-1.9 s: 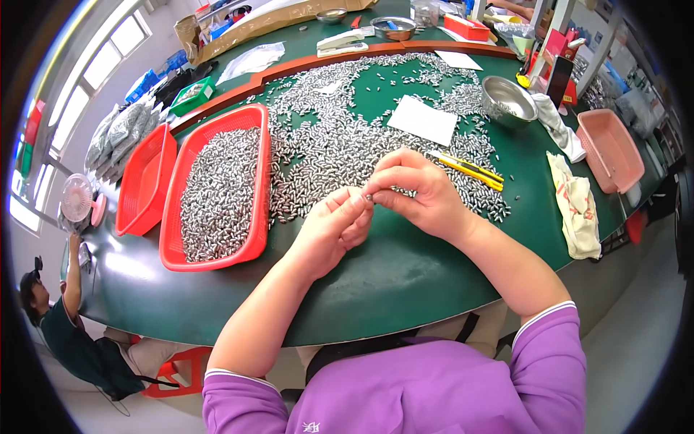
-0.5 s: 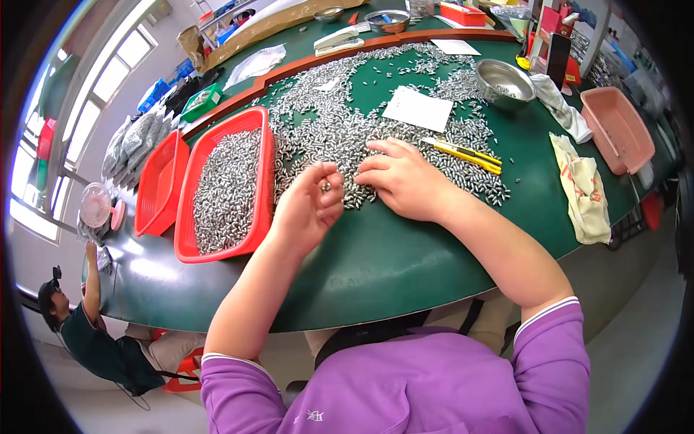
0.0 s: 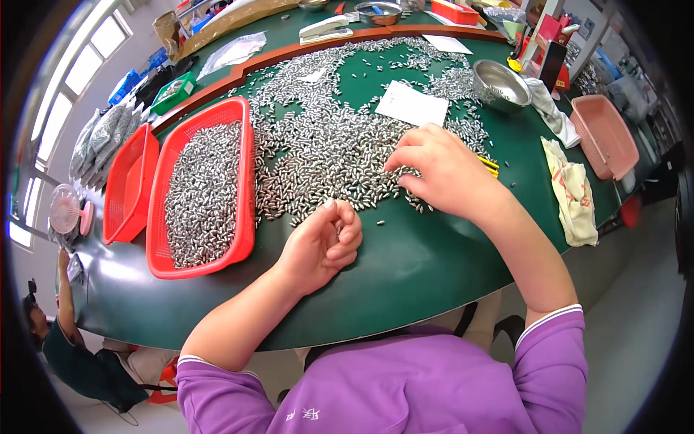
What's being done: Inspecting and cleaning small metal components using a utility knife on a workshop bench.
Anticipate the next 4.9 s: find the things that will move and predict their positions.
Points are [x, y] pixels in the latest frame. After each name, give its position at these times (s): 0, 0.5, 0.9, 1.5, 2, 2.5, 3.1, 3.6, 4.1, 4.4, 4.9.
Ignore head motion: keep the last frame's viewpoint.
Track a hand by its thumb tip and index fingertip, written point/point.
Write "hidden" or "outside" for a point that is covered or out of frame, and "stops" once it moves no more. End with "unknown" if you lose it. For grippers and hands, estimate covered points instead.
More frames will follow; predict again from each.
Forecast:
white paper card: [313, 75] [313, 75] [313, 75] [318, 81] [354, 75] [358, 91] [337, 44] [332, 51] [343, 57] [273, 68] [318, 89]
handful of small metal parts: [337, 227] [344, 237] [353, 233] stops
left hand: [329, 197]/[346, 220] [341, 210]/[356, 226] [351, 205]/[370, 223] [355, 208]/[371, 228] [355, 206]/[371, 227] [359, 207]/[376, 227] [360, 209]/[377, 229] [359, 207]/[378, 228] [358, 205]/[375, 225] [363, 208]/[378, 227] [355, 205]/[372, 227]
right hand: [408, 177]/[397, 170] [322, 133]/[315, 110] [323, 72]/[334, 63] [328, 79]/[335, 76] [371, 84]/[364, 69] [398, 90]/[378, 82] [360, 37]/[347, 36] [335, 41]/[331, 42] [359, 27]/[339, 36] [284, 59]/[275, 60] [321, 60]/[309, 72]

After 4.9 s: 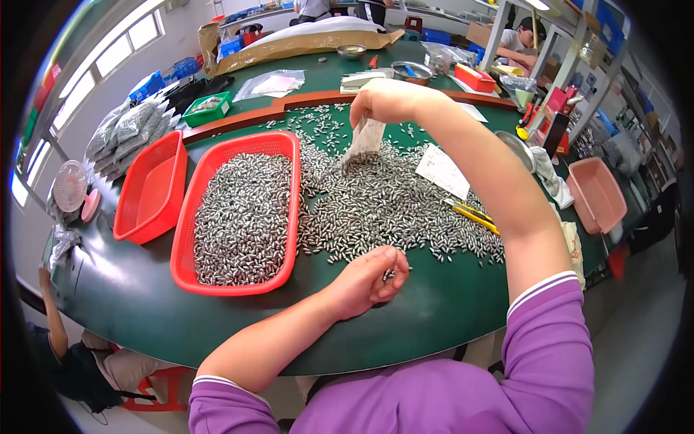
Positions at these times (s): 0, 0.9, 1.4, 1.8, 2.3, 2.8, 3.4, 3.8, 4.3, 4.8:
white paper card: [364, 141] [412, 147] stops
left hand: [391, 249]/[403, 270] [378, 243]/[392, 259] [376, 256]/[390, 267] [376, 258]/[389, 266] [389, 270]/[398, 274] [394, 274]/[397, 279] [395, 274]/[399, 280] [391, 272]/[398, 276] stops
right hand: [369, 114]/[356, 122] [417, 202]/[400, 183] [428, 236]/[420, 231] [422, 269]/[424, 263] [415, 269]/[418, 260] [413, 276]/[407, 265] [413, 270]/[407, 252] [413, 272]/[408, 267] [416, 269]/[414, 263] [419, 262]/[416, 258]

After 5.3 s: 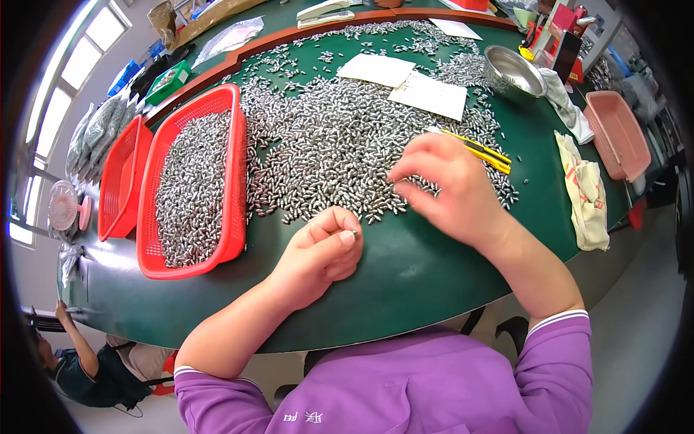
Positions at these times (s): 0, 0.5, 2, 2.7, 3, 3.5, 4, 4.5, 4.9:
yellow utility knife: [480, 152] [464, 136] [402, 249] [436, 144] [439, 174] stops
handful of small metal parts: hidden hidden hidden hidden hidden [336, 249] [313, 234] [319, 239] [324, 240]
small oval metal part: [356, 233] [363, 246] [360, 248] [371, 234] [372, 234] hidden hidden hidden hidden
left hand: [348, 234]/[352, 232] [356, 253]/[350, 244] [352, 257]/[344, 254] [348, 247]/[340, 241] [343, 244]/[341, 234] [364, 241]/[362, 234] [309, 203]/[324, 212] [318, 207]/[332, 212] [325, 213]/[339, 217]
right hand: [404, 188]/[403, 178] [465, 141]/[468, 136] [392, 257]/[379, 244] [433, 147]/[431, 131] [388, 229]/[384, 220] [377, 238]/[375, 227] [387, 239]/[377, 232] [408, 170]/[403, 159] [386, 227]/[384, 218]

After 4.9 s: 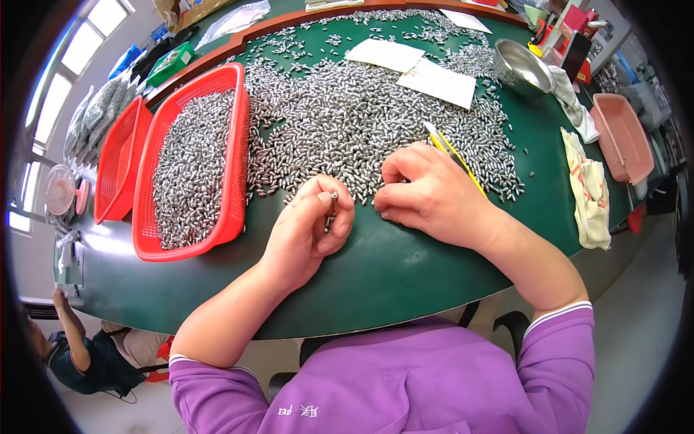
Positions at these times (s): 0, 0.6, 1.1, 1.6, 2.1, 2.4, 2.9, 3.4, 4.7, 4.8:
handful of small metal parts: [329, 222] hidden hidden hidden [340, 235] [341, 235] hidden hidden [339, 221] [341, 223]
left hand: [330, 195]/[344, 199] [364, 215]/[367, 221] [369, 216]/[372, 221] [358, 211]/[371, 216] [348, 207]/[362, 207] [351, 208]/[362, 208] [370, 226]/[376, 227] [370, 223]/[375, 228] [339, 199]/[354, 201] [341, 199]/[354, 203]
right hand: [391, 213]/[390, 203] [384, 220]/[371, 199] [385, 218]/[367, 193] [392, 202]/[386, 194] [396, 211]/[395, 204] [389, 219]/[392, 209] [384, 235]/[383, 215] [385, 227]/[379, 203] [386, 214]/[382, 204] [388, 213]/[384, 204]

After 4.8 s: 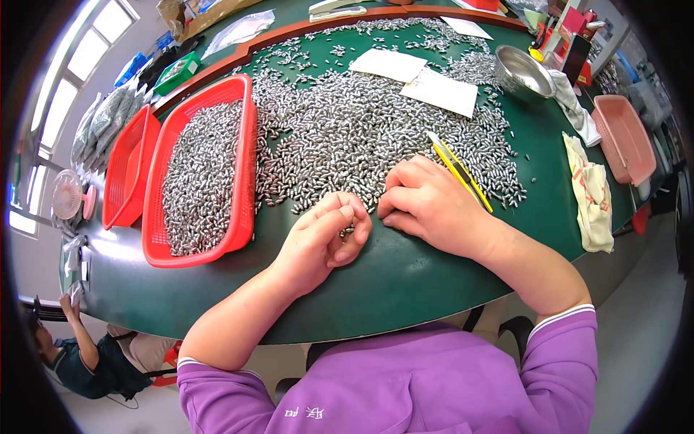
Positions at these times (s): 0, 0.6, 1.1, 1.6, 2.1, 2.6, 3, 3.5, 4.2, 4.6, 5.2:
handful of small metal parts: [347, 231] [352, 230] [350, 234] [348, 239] [345, 243] [348, 234] [350, 227] [348, 236] [347, 248] [350, 224] [351, 234]
left hand: [347, 208]/[359, 212] [374, 231]/[374, 231] [368, 223]/[376, 226] [366, 221]/[376, 224] [357, 219]/[366, 210] [369, 225]/[373, 226] [371, 227]/[375, 229] [366, 220]/[375, 227] [361, 227]/[370, 218] [370, 224]/[375, 223] [365, 222]/[370, 227]
right hand: [392, 221]/[389, 212] [385, 231]/[378, 222] [390, 228]/[379, 215] [400, 207]/[397, 199] [388, 217]/[387, 207] [384, 225]/[382, 215] [384, 228]/[373, 216] [392, 220]/[382, 211] [400, 214]/[399, 205] [391, 219]/[393, 208] [393, 219]/[384, 202]

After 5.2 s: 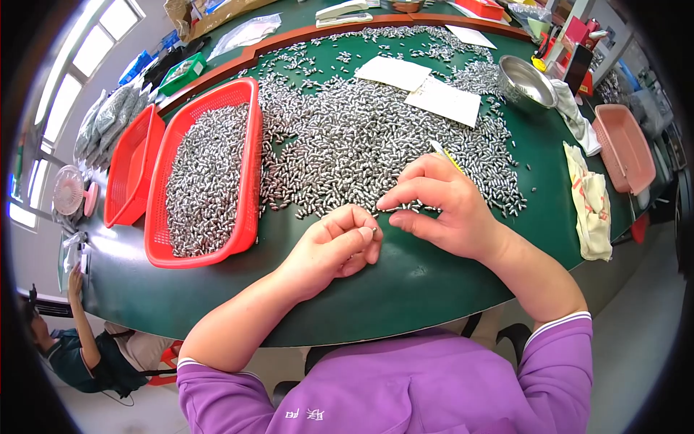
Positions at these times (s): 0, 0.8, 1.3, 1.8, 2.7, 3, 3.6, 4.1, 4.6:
handful of small metal parts: [355, 240] [356, 254] [357, 253] [359, 253] hidden hidden hidden [352, 237] [348, 235]

